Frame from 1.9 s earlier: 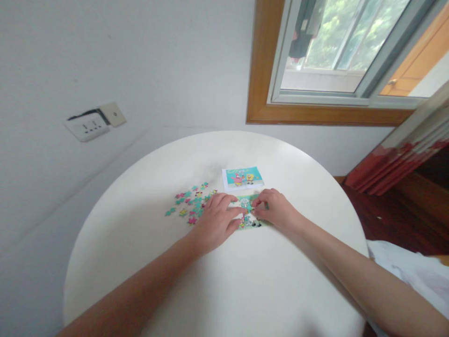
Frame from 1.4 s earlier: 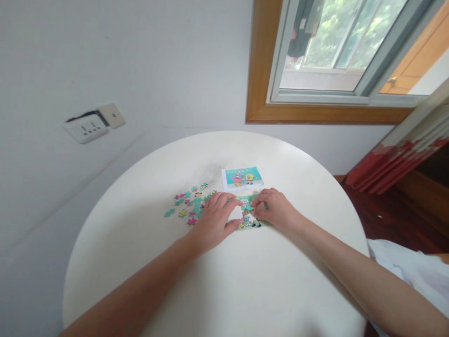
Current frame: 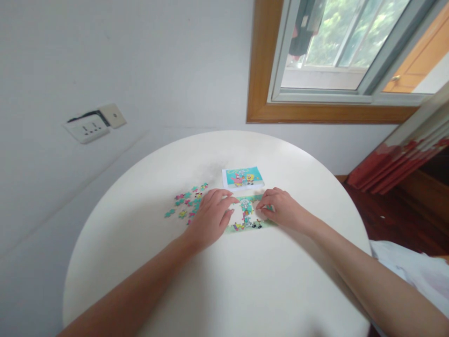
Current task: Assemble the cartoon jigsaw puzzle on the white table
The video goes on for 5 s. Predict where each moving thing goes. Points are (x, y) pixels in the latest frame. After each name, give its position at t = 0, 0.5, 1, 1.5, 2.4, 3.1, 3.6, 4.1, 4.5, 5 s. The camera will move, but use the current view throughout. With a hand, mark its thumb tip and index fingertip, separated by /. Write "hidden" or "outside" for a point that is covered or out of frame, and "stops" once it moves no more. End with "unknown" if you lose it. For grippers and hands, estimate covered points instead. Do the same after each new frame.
turquoise jigsaw piece: (204, 186) (204, 186) (204, 186) (204, 186) (204, 188) (237, 201) (246, 206) (246, 208) (249, 210) (250, 210)
left hand: (229, 209)/(238, 204) (190, 186)/(196, 183) (184, 194)/(189, 190) (185, 195)/(188, 190) (203, 187)/(200, 187) (234, 199)/(234, 203) (242, 209)/(244, 214) (239, 218)/(244, 211) (240, 218)/(250, 212) (240, 218)/(251, 214)
right hand: (264, 210)/(257, 212) (266, 206)/(258, 207) (267, 195)/(261, 197) (267, 193)/(261, 195) (265, 195)/(259, 196) (251, 201)/(249, 204) (250, 202)/(251, 208) (256, 201)/(257, 205) stops

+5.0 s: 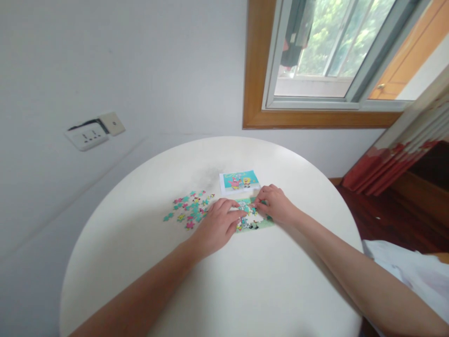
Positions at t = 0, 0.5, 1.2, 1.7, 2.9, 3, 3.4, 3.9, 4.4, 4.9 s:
turquoise jigsaw piece: (247, 212) (247, 211) (247, 211) (247, 212) (248, 212) (248, 211) (246, 213) (238, 209) (202, 194) (199, 191)
left hand: (238, 220)/(249, 216) (237, 221)/(248, 217) (237, 220)/(248, 217) (237, 220)/(248, 215) (238, 220)/(249, 216) (237, 220)/(247, 217) (242, 219)/(247, 214) (236, 207)/(237, 211) (202, 191)/(199, 196) (197, 190)/(196, 191)

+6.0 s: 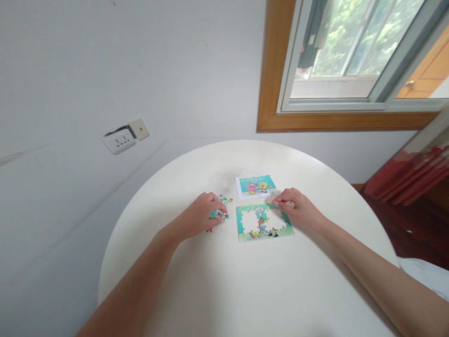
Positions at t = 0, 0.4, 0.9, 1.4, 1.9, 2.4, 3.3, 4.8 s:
green multicolored jigsaw piece: (227, 216) (227, 216) (227, 216) (228, 218) (226, 216) (230, 207) (269, 212) (270, 211)
left hand: (221, 219)/(226, 216) (222, 218)/(225, 218) (220, 218)/(226, 217) (221, 218)/(225, 217) (218, 217)/(221, 216) (221, 218)/(220, 219) (253, 227)/(263, 227) (250, 232)/(265, 235)
right hand: (277, 202)/(272, 206) (277, 203)/(273, 207) (277, 203)/(272, 206) (233, 221)/(229, 216) (233, 219)/(228, 218) (233, 212)/(230, 210) (269, 212)/(274, 216) (271, 209)/(277, 216)

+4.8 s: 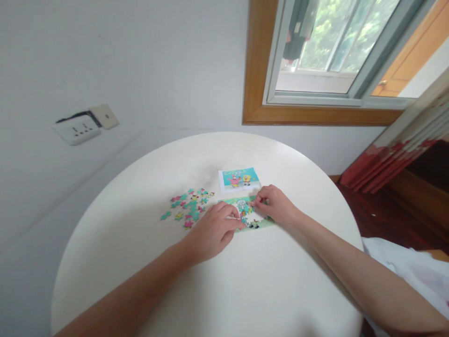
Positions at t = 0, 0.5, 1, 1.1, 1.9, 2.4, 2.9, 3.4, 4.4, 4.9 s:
green multicolored jigsaw piece: (251, 205) (251, 205) (252, 205) (252, 205) (245, 211) (245, 209) (247, 211) stops
left hand: (231, 227)/(246, 229) (241, 228)/(250, 218) (241, 227)/(252, 216) (237, 222)/(251, 210) (243, 220)/(244, 217) (239, 217)/(240, 218) (240, 214)/(241, 219) (234, 218)/(245, 217) (235, 220)/(243, 219) (236, 220)/(243, 220)
right hand: (253, 203)/(259, 209) (253, 205)/(257, 209) (253, 204)/(257, 208) (254, 203)/(257, 208) (246, 208)/(250, 214) (246, 208)/(248, 211) (247, 212)/(251, 216) (256, 210)/(256, 213) (253, 212)/(255, 214) (252, 212)/(254, 214)

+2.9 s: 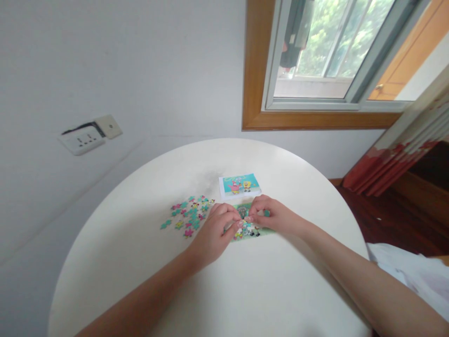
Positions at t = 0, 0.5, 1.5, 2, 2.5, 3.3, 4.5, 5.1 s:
right hand: (248, 219)/(252, 224) (258, 217)/(257, 220) (254, 219)/(256, 221) (253, 219)/(255, 221) (252, 221)/(256, 224) (257, 221)/(254, 220) (258, 225)/(251, 227) (263, 213)/(254, 215)

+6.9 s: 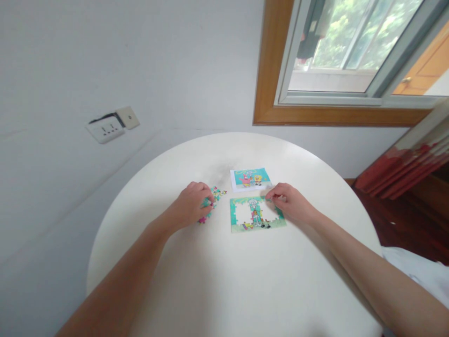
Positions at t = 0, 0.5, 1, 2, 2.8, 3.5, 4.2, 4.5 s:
pink patterned jigsaw piece: (213, 206) (216, 209) (218, 209) (222, 205) (256, 209) (254, 213) stops
left hand: (210, 206)/(212, 205) (211, 208)/(213, 204) (210, 210)/(213, 206) (212, 210)/(213, 212) (242, 209)/(242, 210) stops
right hand: (274, 198)/(266, 200) (269, 199)/(260, 199) (220, 212)/(219, 206) (226, 208)/(220, 204) (261, 209)/(255, 208) (260, 216)/(254, 214) (259, 216)/(253, 214) (260, 217)/(251, 211)

